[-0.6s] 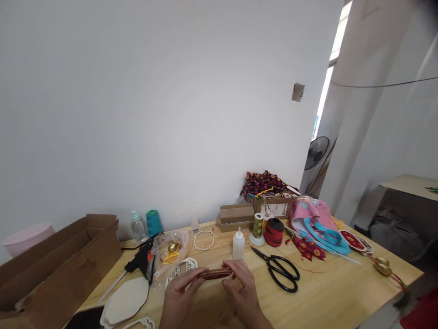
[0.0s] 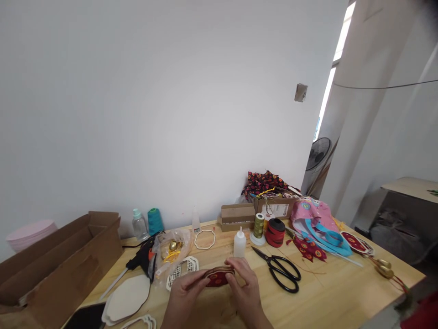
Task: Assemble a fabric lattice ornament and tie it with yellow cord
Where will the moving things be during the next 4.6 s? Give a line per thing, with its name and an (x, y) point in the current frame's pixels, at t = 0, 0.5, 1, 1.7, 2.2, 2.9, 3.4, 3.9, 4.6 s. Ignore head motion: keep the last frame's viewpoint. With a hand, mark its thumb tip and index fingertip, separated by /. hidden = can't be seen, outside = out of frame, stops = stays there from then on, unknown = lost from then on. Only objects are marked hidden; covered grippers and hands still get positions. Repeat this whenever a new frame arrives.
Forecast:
red fabric ornament with wooden frame: (218, 276) (222, 276) (218, 283) (218, 287) (221, 284) (220, 286) (219, 284) (223, 280) (226, 281)
left hand: (210, 278)/(213, 272) (214, 277)/(218, 266) (212, 279)/(216, 273) (211, 276)/(214, 272) (216, 280)/(219, 267) (214, 276)/(217, 270) (212, 274)/(215, 267) (215, 277)/(220, 266) (216, 275)/(224, 266)
right hand: (227, 273)/(223, 265) (232, 265)/(227, 258) (222, 277)/(219, 275) (224, 277)/(220, 273) (227, 269)/(221, 268) (229, 269)/(225, 271) (229, 267)/(225, 268) (231, 265)/(227, 263) (231, 261)/(227, 264)

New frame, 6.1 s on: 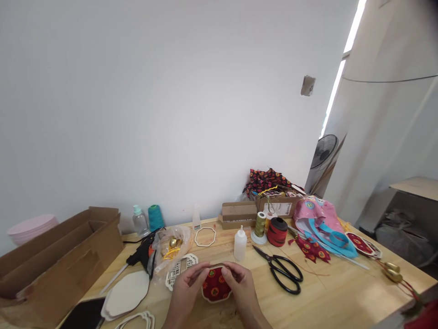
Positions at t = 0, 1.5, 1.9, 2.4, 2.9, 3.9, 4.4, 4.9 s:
red fabric ornament with wooden frame: (216, 283) (210, 276) (210, 278) (225, 262) (215, 266) (224, 267) (213, 264) (211, 275)
left hand: (208, 269)/(211, 264) (206, 275)/(205, 254) (195, 263)/(212, 258) (198, 258)/(201, 263) (210, 265)/(207, 258) (186, 259)/(184, 257) (196, 258)/(210, 255) unknown
right hand: (221, 269)/(217, 267) (204, 311)/(212, 256) (201, 313)/(205, 253) (246, 248)/(214, 250) (224, 263)/(208, 248) (243, 248)/(213, 252) (219, 286)/(210, 249) (179, 306)/(175, 264)

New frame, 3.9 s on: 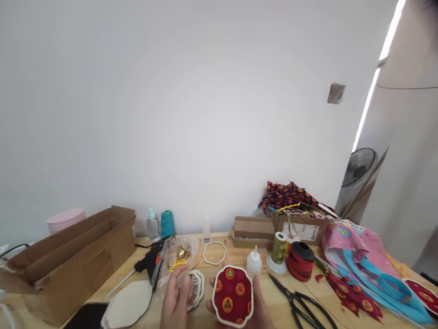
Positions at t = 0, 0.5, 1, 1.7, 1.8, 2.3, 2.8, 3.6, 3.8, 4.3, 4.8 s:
red fabric ornament with wooden frame: (233, 296) (220, 291) (216, 304) (210, 325) (214, 299) (209, 289) (206, 274) (199, 294) (206, 296) (220, 305) (221, 304)
left hand: (191, 275)/(189, 272) (202, 276)/(218, 276) unknown
right hand: (256, 275)/(221, 274) (225, 320)/(218, 268) outside/(179, 279) (210, 300)/(208, 291) (216, 284)/(214, 278) (219, 278)/(211, 280) (210, 287)/(205, 279) (248, 272)/(240, 282) (275, 257)/(271, 259) (267, 250)/(265, 244) (258, 250)/(264, 242)

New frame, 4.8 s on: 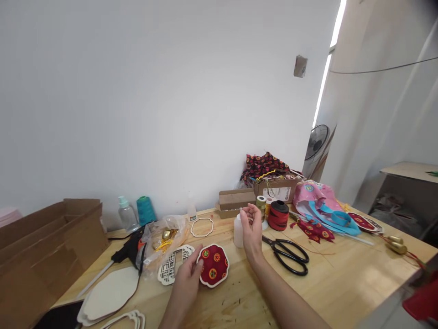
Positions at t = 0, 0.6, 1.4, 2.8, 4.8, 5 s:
red fabric ornament with wooden frame: (213, 265) (216, 267) (212, 261) (213, 242) hidden (212, 245)
white glue squeeze bottle: (238, 230) (237, 223) (236, 219) stops
left hand: (206, 257)/(205, 245) (211, 261)/(207, 243) (203, 254)/(195, 233) (192, 248)/(196, 232) (181, 282)/(179, 241) (181, 281)/(180, 241)
right hand: (243, 212)/(247, 205) (229, 228)/(233, 218) (237, 217)/(235, 215) (214, 230)/(210, 241) unknown

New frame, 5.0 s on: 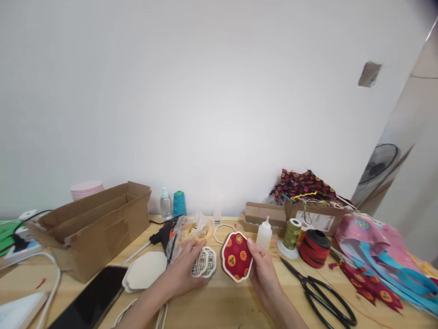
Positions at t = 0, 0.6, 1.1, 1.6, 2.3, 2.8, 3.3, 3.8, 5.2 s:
red fabric ornament with wooden frame: (237, 256) (228, 260) (237, 253) (234, 256) (231, 261) (227, 243) (229, 241) (234, 238) (233, 239)
pair of wooden lattice panels: (203, 261) (203, 264) (179, 251) (172, 253) (179, 256) (176, 257) (173, 251) (184, 260) (190, 247)
left hand: (202, 281)/(205, 241) (205, 282)/(209, 242) (165, 248)/(190, 231) (151, 236)/(188, 236) (157, 239)/(185, 233) (158, 243)/(186, 234) (155, 234)/(187, 232) (177, 244)/(195, 240) (195, 262)/(189, 224)
right hand: (246, 239)/(240, 242) (234, 263)/(231, 260) (245, 252)/(243, 255) (242, 254)/(241, 256) (241, 245)/(236, 247) (243, 259)/(235, 251) (244, 256)/(238, 248) stops

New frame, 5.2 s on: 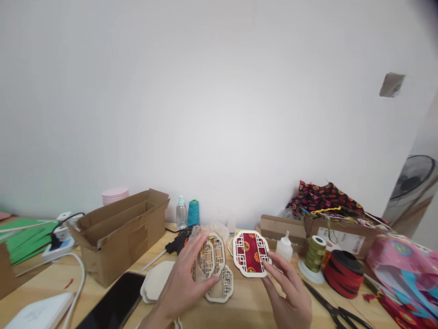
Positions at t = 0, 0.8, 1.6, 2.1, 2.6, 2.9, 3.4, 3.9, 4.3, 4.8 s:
red fabric ornament with wooden frame: (252, 253) (253, 253) (249, 256) (251, 256) (242, 271) (253, 258) (252, 259) (251, 261) stops
pair of wooden lattice panels: (209, 259) (218, 275) (218, 276) (200, 254) (180, 256) (187, 259) (192, 262) (193, 266) (193, 267) (196, 262)
left hand: (214, 275)/(207, 233) (222, 296)/(222, 246) (220, 299)/(220, 248) (198, 257)/(201, 233) (164, 242)/(194, 234) (169, 243)/(199, 236) (174, 244)/(203, 239) (175, 246)/(203, 240) (179, 248)/(206, 242) (186, 253)/(197, 232)
right hand: (269, 273)/(263, 263) (270, 271)/(265, 262) (266, 274)/(260, 266) (269, 272)/(263, 264) (256, 278)/(253, 272) (262, 261)/(259, 261) (262, 261)/(258, 265) (256, 261)/(254, 263) stops

